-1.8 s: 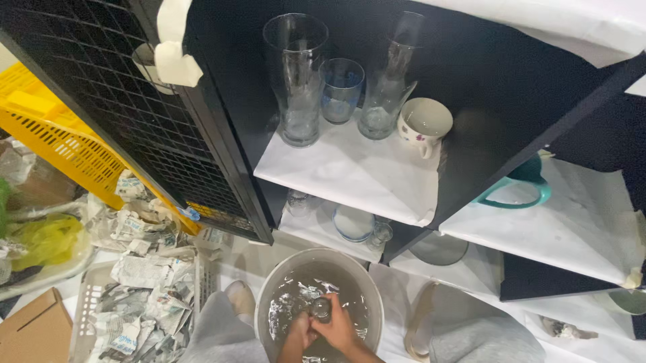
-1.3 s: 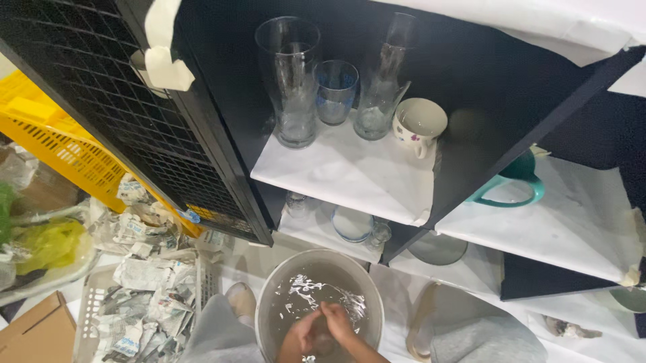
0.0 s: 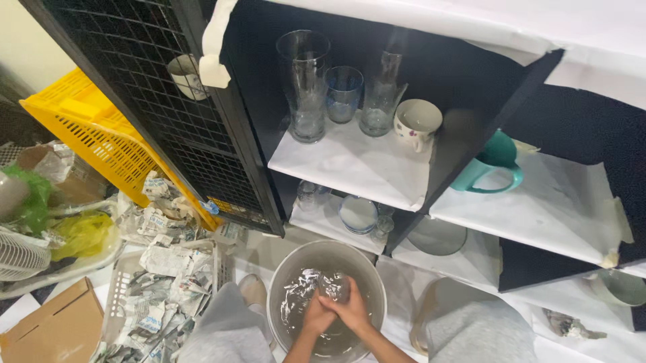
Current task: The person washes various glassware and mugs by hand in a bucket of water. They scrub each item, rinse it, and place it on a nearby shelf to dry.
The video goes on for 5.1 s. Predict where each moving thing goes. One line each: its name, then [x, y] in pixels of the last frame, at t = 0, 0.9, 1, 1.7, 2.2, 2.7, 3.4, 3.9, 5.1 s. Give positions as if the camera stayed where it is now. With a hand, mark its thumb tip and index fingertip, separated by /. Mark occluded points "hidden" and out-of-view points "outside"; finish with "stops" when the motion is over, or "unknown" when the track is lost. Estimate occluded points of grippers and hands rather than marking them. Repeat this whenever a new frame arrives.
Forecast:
tall ribbed clear glass: [334, 288] [340, 303] [339, 303] [352, 292] [340, 284] [344, 281] [341, 282] stops
left hand: [339, 308]/[330, 288] [327, 278]/[341, 293] [331, 284]/[345, 294] [343, 321]/[325, 277] [334, 316]/[327, 268] [328, 321]/[317, 273] [336, 319]/[315, 266] [327, 314]/[313, 267] [331, 314]/[323, 265]
right hand: [324, 299]/[345, 275] [330, 333]/[347, 287] [331, 328]/[347, 288] [341, 291]/[352, 280] [334, 292]/[342, 270] [334, 283]/[348, 268] [329, 282]/[345, 268] [324, 290]/[338, 271] [330, 291]/[342, 272]

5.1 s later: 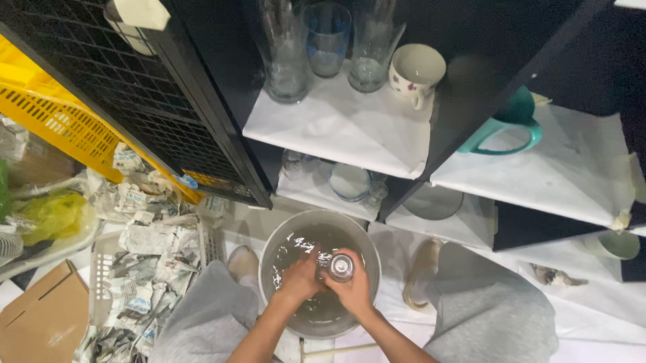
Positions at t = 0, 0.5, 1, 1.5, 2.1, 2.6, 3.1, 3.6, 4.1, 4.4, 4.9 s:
tall ribbed clear glass: [335, 268] [335, 268] [331, 306] [318, 211] [359, 48] [353, 45] [328, 37] [331, 49] stops
left hand: [327, 296]/[315, 245] [328, 303]/[319, 250] [315, 260]/[338, 281] [327, 212]/[303, 175] [386, 65]/[329, 26] [378, 65]/[325, 33] [344, 95]/[314, 55] [330, 149]/[308, 144] [325, 293]/[324, 259] [331, 277]/[327, 251] [332, 284]/[327, 261]
right hand: [324, 275]/[336, 254] [319, 280]/[334, 257] [322, 320]/[319, 300] [352, 294]/[358, 251] [358, 309]/[345, 282] [365, 314]/[353, 286] [379, 310]/[368, 283] [386, 283]/[390, 282] [375, 286]/[371, 276] [643, 263]/outside outside

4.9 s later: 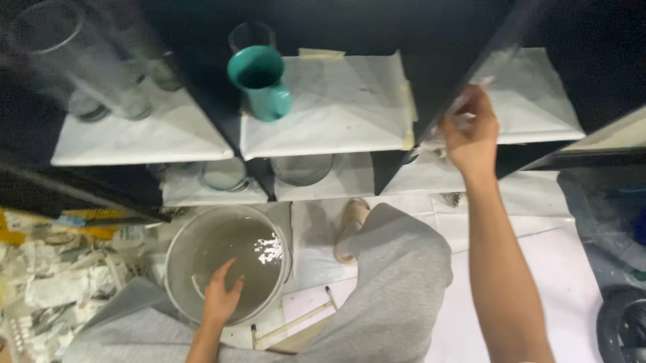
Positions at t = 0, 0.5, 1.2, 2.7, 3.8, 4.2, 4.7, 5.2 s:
small clear glass: [454, 116] [428, 200] hidden [231, 277] [242, 290] [243, 291] [250, 281] [237, 267]
left hand: [241, 280]/[232, 260] [227, 292]/[227, 274] [234, 270]/[234, 267] [241, 262]/[221, 262] [255, 301]/[249, 289] [252, 302]/[254, 291] [255, 298]/[253, 285] [236, 267]/[235, 260]
right hand: [445, 115]/[467, 84] [424, 200]/[444, 183] [248, 293]/[258, 283] [229, 293]/[232, 263] [240, 282]/[246, 286] [245, 278]/[250, 293] [252, 275]/[266, 249] [249, 251]/[255, 258]

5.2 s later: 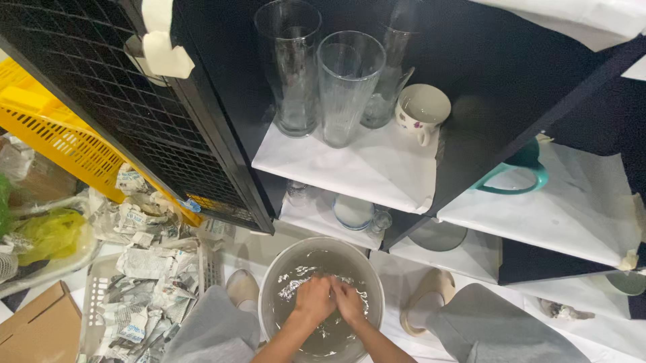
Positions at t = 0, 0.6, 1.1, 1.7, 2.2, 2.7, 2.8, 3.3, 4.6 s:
small clear glass: [332, 297] [324, 305] [325, 318] hidden hidden hidden hidden [332, 304] [323, 311]
left hand: [329, 296]/[328, 287] [319, 327]/[315, 308] [316, 335]/[312, 322] [321, 329]/[323, 312] [325, 338]/[323, 312] [335, 320]/[318, 315] [334, 323]/[316, 320] [326, 319]/[320, 308] [314, 327]/[311, 317]
right hand: [334, 280]/[333, 287] [329, 296]/[331, 291] [320, 312]/[340, 290] [324, 324]/[320, 320] [324, 320]/[326, 322] [328, 304]/[333, 301] [328, 303]/[335, 301] [331, 292]/[338, 300] [330, 300]/[329, 307]

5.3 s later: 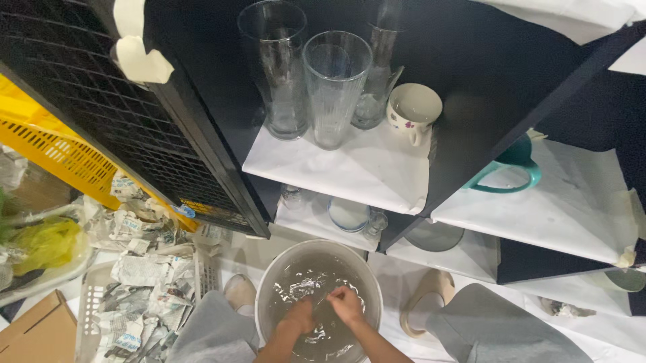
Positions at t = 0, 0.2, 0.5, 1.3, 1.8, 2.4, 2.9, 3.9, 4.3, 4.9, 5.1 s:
small clear glass: [321, 305] [323, 304] [323, 305] [334, 303] [335, 308] [339, 302] [333, 306] [341, 304] [341, 302] [327, 246] [392, 166]
left hand: [314, 321]/[309, 305] [313, 315]/[308, 306] [307, 306]/[305, 298] [316, 317]/[315, 282] [317, 331]/[316, 295] [301, 312]/[306, 283] [304, 322]/[310, 290] [325, 336]/[325, 289] [336, 320]/[333, 283] [341, 252]/[295, 202] [399, 177]/[349, 128]
right hand: [327, 296]/[331, 295] [330, 288]/[329, 285] [329, 307]/[334, 280] [326, 315]/[339, 290] [333, 322]/[338, 297] [329, 310]/[341, 288] [334, 319]/[341, 292] [329, 313]/[337, 295] [343, 310]/[348, 286] [358, 325]/[362, 318] outside/[332, 325]

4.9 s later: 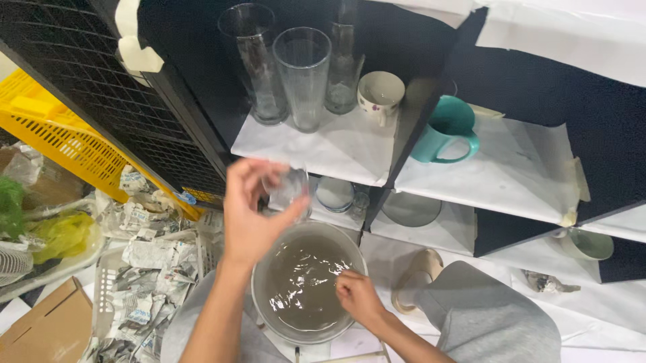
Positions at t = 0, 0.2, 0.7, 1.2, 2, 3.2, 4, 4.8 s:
small clear glass: [288, 192] [324, 126] [345, 97] stops
striped ceramic mug: hidden hidden hidden hidden hidden outside outside [467, 261]
left hand: [307, 206]/[268, 165] [350, 143]/[307, 104] [375, 108]/[357, 90] [368, 129]/[353, 114] [364, 183]/[361, 176] [357, 305]/[358, 287] [351, 313]/[352, 296] [325, 288]/[327, 276]
right hand: [341, 294]/[345, 287] [334, 324]/[316, 290] [374, 288]/[368, 274] [379, 290]/[375, 279] [373, 306]/[355, 294] [622, 165]/outside outside [475, 298]/[484, 284]

